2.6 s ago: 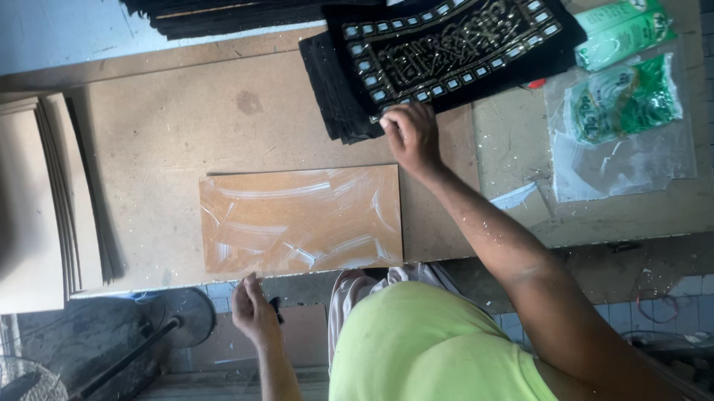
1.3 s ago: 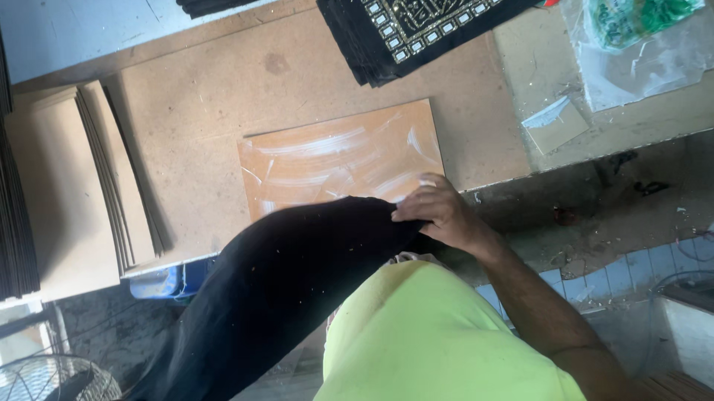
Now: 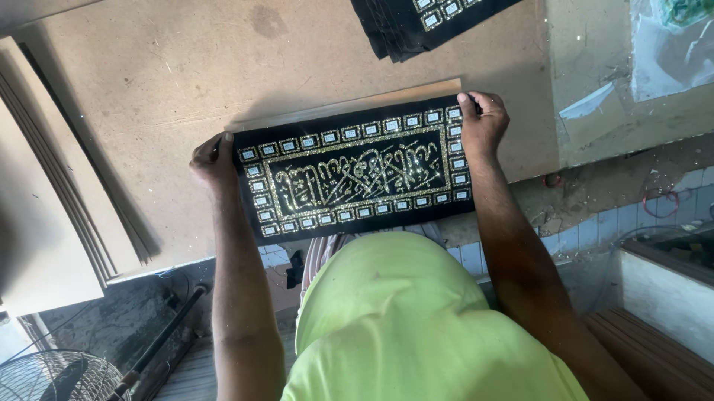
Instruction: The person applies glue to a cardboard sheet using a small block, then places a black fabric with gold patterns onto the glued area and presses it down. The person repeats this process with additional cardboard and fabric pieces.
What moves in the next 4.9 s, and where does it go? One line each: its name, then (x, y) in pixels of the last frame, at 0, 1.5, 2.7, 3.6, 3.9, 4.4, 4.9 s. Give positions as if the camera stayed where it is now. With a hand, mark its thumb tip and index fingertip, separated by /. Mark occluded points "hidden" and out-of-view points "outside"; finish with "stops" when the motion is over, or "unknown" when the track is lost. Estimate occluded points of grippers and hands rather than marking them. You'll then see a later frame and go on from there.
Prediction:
black fabric with gold calligraphy: (355, 173) (363, 159) (358, 150) (367, 134) (365, 139) (333, 138) (347, 140)
left hand: (227, 136)/(223, 135) (215, 131)/(210, 134) (227, 165)/(228, 168) (174, 148)/(200, 152) (186, 139)/(206, 132) (222, 102)/(242, 95) (177, 133)/(199, 119)
right hand: (461, 96)/(467, 95) (478, 80)/(485, 87) (473, 127)/(478, 122) (516, 97)/(510, 90) (520, 88)/(501, 91) (514, 88)/(495, 85) (532, 85)/(511, 81)

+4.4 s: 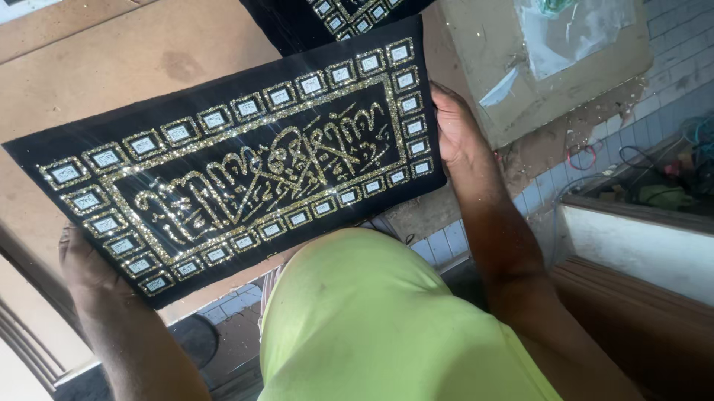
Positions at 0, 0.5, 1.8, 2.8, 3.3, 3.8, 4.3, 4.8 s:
black fabric with gold calligraphy: (259, 169) (273, 168) (292, 169) (295, 179) (267, 153) (275, 138) (262, 154) (258, 176)
left hand: (123, 159)/(147, 146) (77, 205)/(104, 181) (235, 204)/(186, 179) (234, 178)/(175, 153) unknown
right hand: (426, 82)/(408, 82) (440, 76)/(421, 76) (362, 160)/(387, 115) (343, 136)/(372, 88) (307, 121)/(323, 65) (326, 143)/(336, 88) (339, 193)/(335, 149) (352, 185)/(330, 172)

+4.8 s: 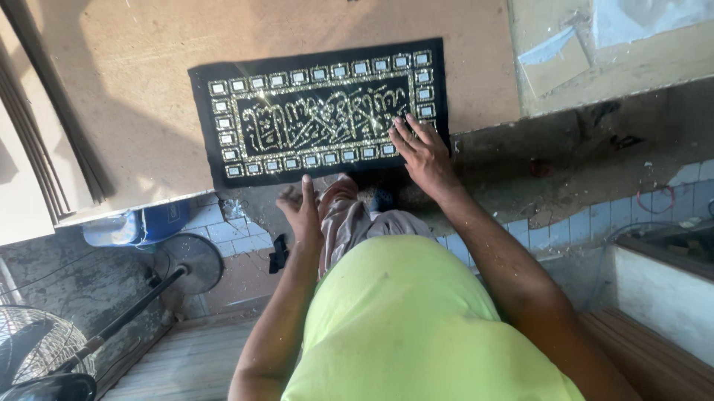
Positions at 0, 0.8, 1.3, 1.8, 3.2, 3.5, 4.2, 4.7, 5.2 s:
black fabric with gold calligraphy: (324, 117) (342, 103) outside outside outside stops
brown cardboard sheet: (20, 178) (20, 178) (20, 178) outside (391, 85) (429, 52) (450, 67) stops
small cardboard glue spreader: (554, 61) (554, 61) (554, 61) (554, 61) (564, 80) (650, 59) (645, 24) (642, 0) (633, 59)
left hand: (307, 181)/(297, 185) (324, 166)/(322, 145) (119, 149)/(60, 154) (95, 152)/(93, 158) (372, 157)/(371, 151) (422, 84)/(417, 84) outside outside outside
right hand: (410, 153)/(393, 131) (382, 47)/(393, 16) outside outside (554, 89)/(600, 77) (650, 69)/(650, 63) outside (660, 3)/(653, 1) (647, 64)/(638, 53)

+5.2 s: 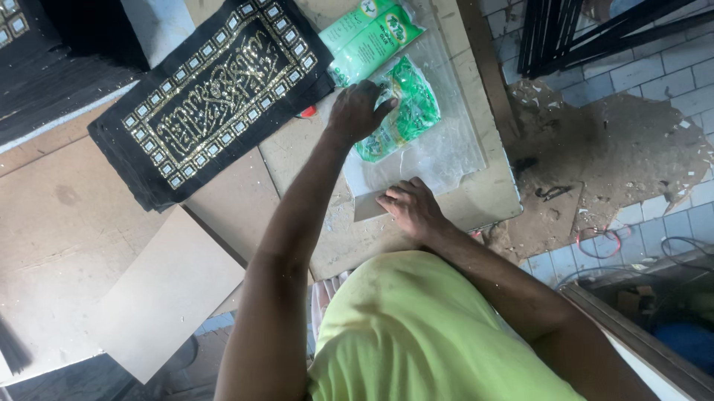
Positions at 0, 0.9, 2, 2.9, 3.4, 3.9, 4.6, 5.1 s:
brown cardboard sheet: (167, 295) (167, 295) (167, 295) (167, 295) (167, 295) (167, 295) (145, 299) (158, 291)
small cardboard glue spreader: (374, 204) (474, 176) (320, 355) (128, 363) (100, 377) (75, 391) (139, 353) (147, 381)
flattened green glue pouch: (396, 109) (395, 107) outside outside outside hidden hidden hidden
left hand: (393, 101)/(380, 88) (356, 105)/(340, 94) outside outside outside outside (153, 305)/(118, 279) (161, 303)/(125, 273)
right hand: (390, 203)/(380, 196) (473, 185)/(473, 171) (365, 297)/(366, 273) (213, 268)/(216, 252) unknown

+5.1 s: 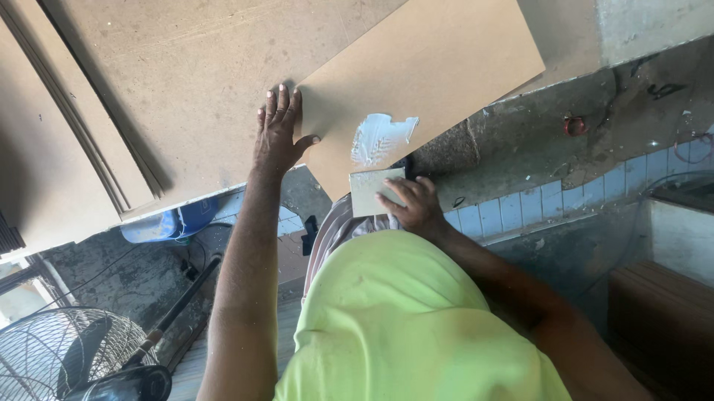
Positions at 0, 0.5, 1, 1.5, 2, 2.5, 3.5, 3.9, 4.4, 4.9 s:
brown cardboard sheet: (413, 78) (414, 71) (406, 72) (388, 53) (382, 15) (372, 21) (370, 20) (390, 46) (406, 56) (394, 58)
small cardboard glue spreader: (376, 192) (337, 189) (392, 168) (454, 140) (439, 106) (458, 94) (448, 134) (491, 96) (486, 61) (479, 71)
left hand: (319, 143)/(294, 90) (335, 125)/(310, 75) (335, 124)/(306, 73) (336, 127)/(331, 148) (337, 103)/(322, 53) (337, 111)/(321, 60) (347, 114)/(327, 70) (278, 112)/(242, 89) (284, 136)/(262, 87) (291, 142)/(265, 82)
right hand: (389, 200)/(379, 188) (352, 202)/(354, 188) (398, 183)/(394, 175) (463, 156)/(460, 141) (446, 131)/(448, 115) (457, 124)/(459, 112) (459, 145)/(454, 141) (507, 108)/(498, 98) (497, 90)/(499, 73) (484, 107)/(485, 100)

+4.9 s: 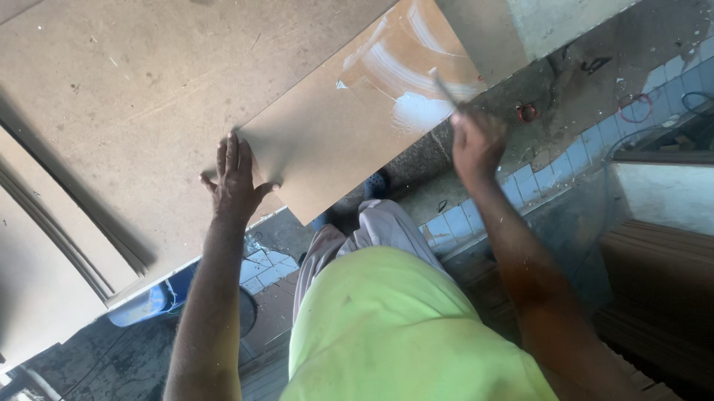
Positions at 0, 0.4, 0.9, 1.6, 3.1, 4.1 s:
brown cardboard sheet: (359, 106) (357, 115) (355, 117) (362, 121) (304, 108) (324, 88)
small cardboard glue spreader: (445, 90) (310, 216) (285, 236) (290, 195) (410, 161) (331, 201)
left hand: (279, 189)/(243, 139) (283, 191)/(247, 139) (279, 193)/(245, 148) (266, 181)/(251, 148) (309, 196)/(306, 210) (300, 152)/(296, 123)
right hand: (457, 123)/(457, 116) (332, 241)/(329, 233) (309, 246)/(307, 238) (310, 206)/(306, 198) (420, 178)/(417, 169) (356, 206)/(347, 197)

